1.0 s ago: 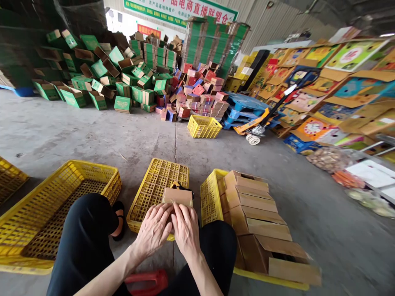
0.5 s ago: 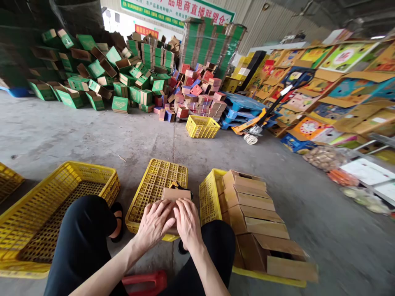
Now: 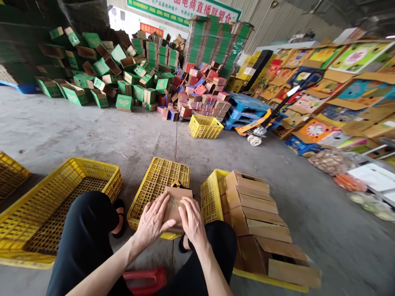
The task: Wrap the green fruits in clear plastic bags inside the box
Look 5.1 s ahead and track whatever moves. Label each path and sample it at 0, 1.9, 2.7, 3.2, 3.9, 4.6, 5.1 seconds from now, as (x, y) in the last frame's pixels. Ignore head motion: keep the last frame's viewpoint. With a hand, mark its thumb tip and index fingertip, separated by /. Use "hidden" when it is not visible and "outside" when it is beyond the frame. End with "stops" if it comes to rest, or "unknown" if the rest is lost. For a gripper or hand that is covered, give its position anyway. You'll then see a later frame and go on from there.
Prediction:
taped brown cardboard box: (177, 207) (165, 213) (167, 213) (162, 211) stops
left hand: (174, 220)/(170, 195) (183, 240)/(183, 219) (154, 228)/(155, 212) (150, 221)/(151, 207) (157, 223)/(159, 210) (157, 216)/(160, 206) (151, 213)/(152, 201)

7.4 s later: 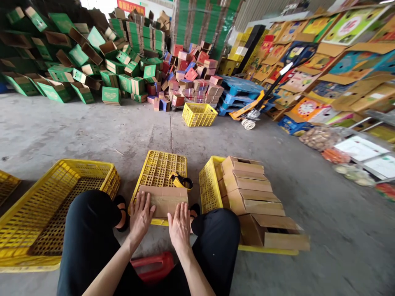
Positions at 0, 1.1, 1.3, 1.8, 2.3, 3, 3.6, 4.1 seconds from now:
left hand: (152, 206)/(149, 193) (146, 212)/(139, 198) (148, 215)/(143, 200) (148, 214)/(148, 202) (150, 214)/(148, 201) (152, 212)/(154, 201) (152, 210)/(153, 199) (149, 203)/(147, 193)
right hand: (170, 212)/(178, 203) (186, 208)/(184, 204) (178, 212)/(182, 205) (161, 212)/(158, 203) (160, 208)/(157, 201) (176, 208)/(173, 202) (159, 208)/(156, 200) (155, 201)/(153, 194)

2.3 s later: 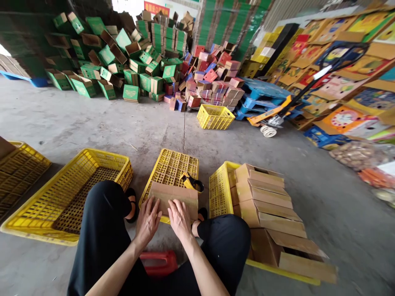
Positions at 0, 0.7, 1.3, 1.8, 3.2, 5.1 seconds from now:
left hand: (160, 211)/(159, 198) (162, 210)/(165, 199) (162, 208)/(163, 198) (160, 201)/(159, 190) (169, 204)/(169, 195) (153, 197)/(148, 187)
right hand: (171, 207)/(167, 200) (186, 210)/(183, 203) (169, 207)/(167, 198) (166, 200)/(164, 193) (191, 203)/(190, 197) (194, 202)/(198, 197)

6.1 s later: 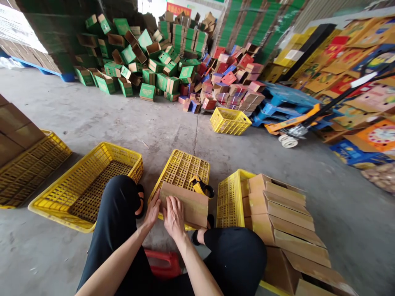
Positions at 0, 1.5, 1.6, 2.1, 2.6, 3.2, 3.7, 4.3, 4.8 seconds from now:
left hand: (160, 199)/(162, 191) (160, 198)/(160, 188) (160, 198)/(160, 189) (164, 202)/(159, 189) (175, 221)/(174, 204) (177, 219)/(180, 207) (174, 219)/(175, 204) (167, 218)/(171, 204) (166, 218)/(170, 202)
right hand: (165, 207)/(165, 196) (208, 211)/(203, 205) (207, 212)/(204, 204) (208, 215)/(207, 205) (188, 222)/(200, 211) (185, 224)/(185, 208) (184, 224)/(179, 208) (175, 214)/(177, 203) (174, 216)/(174, 204)

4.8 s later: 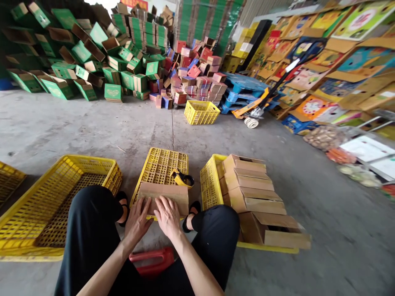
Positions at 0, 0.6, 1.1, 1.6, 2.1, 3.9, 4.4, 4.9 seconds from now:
left hand: (150, 214)/(151, 198) (146, 212)/(144, 195) (161, 216)/(167, 200) (146, 203)/(144, 191) (142, 198)/(145, 193) (143, 192)/(142, 188) unknown
right hand: (156, 210)/(156, 198) (174, 206)/(178, 197) (170, 205)/(168, 194) (166, 205)/(165, 195) (145, 200)/(141, 194) (185, 204)/(185, 204) unknown

